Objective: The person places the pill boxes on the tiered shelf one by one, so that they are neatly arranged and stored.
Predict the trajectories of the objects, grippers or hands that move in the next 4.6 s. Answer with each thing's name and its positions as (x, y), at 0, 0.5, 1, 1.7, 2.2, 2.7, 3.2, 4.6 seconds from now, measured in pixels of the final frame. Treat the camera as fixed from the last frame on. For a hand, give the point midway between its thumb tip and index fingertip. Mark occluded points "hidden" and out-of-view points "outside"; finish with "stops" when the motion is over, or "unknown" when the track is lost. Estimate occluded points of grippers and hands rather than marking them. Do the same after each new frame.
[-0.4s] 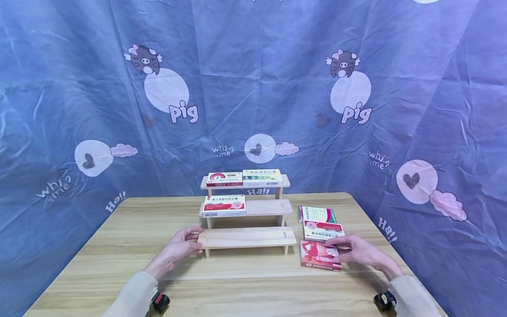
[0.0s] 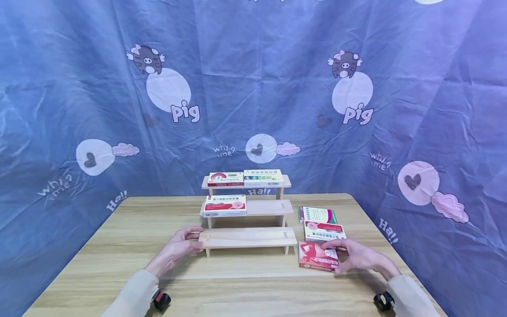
red pill box: (318, 257) (319, 258) (322, 243) (310, 218) (287, 210) (274, 206) (268, 206) (266, 205)
right hand: (336, 263) (337, 264) (341, 249) (330, 224) (308, 214) (292, 207) (288, 207) (284, 209)

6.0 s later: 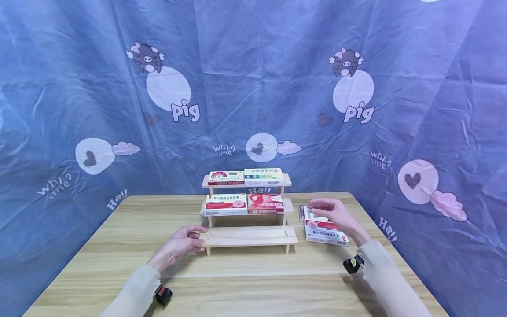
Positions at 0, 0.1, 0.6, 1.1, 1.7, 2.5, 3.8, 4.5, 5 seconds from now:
white and red pill box: (326, 232) (326, 232) (326, 232) (326, 233) (326, 233) (322, 235) (318, 233) (306, 235) (293, 235)
right hand: (318, 209) (320, 212) (335, 227) (343, 233) (343, 233) (340, 242) (341, 237) (329, 238) (316, 237)

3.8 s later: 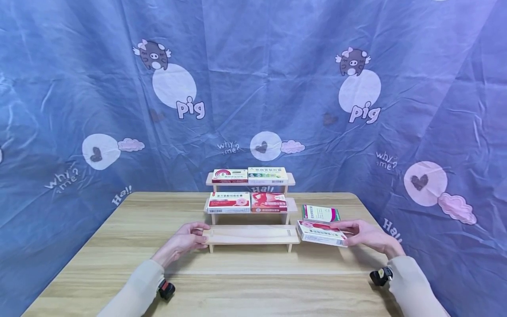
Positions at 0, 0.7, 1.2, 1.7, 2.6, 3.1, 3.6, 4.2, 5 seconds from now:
white and red pill box: (322, 233) (309, 235) (296, 235) (283, 236) (262, 234) (250, 233) (244, 233) (237, 233) (231, 233)
right hand: (344, 238) (333, 238) (319, 237) (306, 240) (284, 238) (271, 237) (265, 236) (257, 236) (250, 237)

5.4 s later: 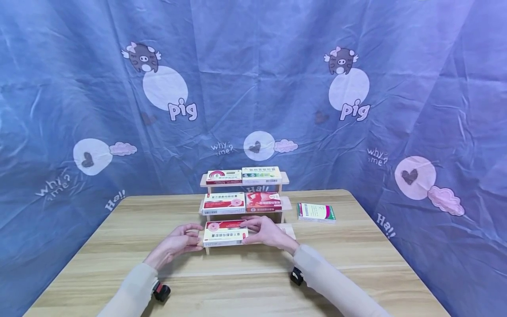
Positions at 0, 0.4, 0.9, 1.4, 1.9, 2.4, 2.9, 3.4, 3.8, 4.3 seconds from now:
right hand: (245, 237) (244, 236) (251, 233) (267, 231) (291, 226) (311, 218) (321, 218) (329, 214) (330, 219) (329, 224)

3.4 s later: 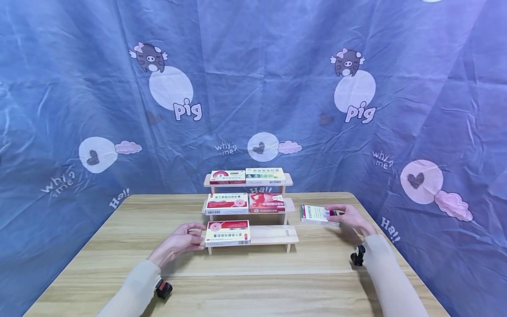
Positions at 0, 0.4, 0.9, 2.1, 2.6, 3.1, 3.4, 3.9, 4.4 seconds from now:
green, white and magenta pill box: (319, 214) (319, 214) (317, 217) (319, 223) (318, 227) (305, 230) (298, 231) (284, 231) (278, 231)
right hand: (333, 217) (333, 221) (333, 226) (342, 230) (341, 232) (329, 234) (321, 235) (306, 235) (298, 236)

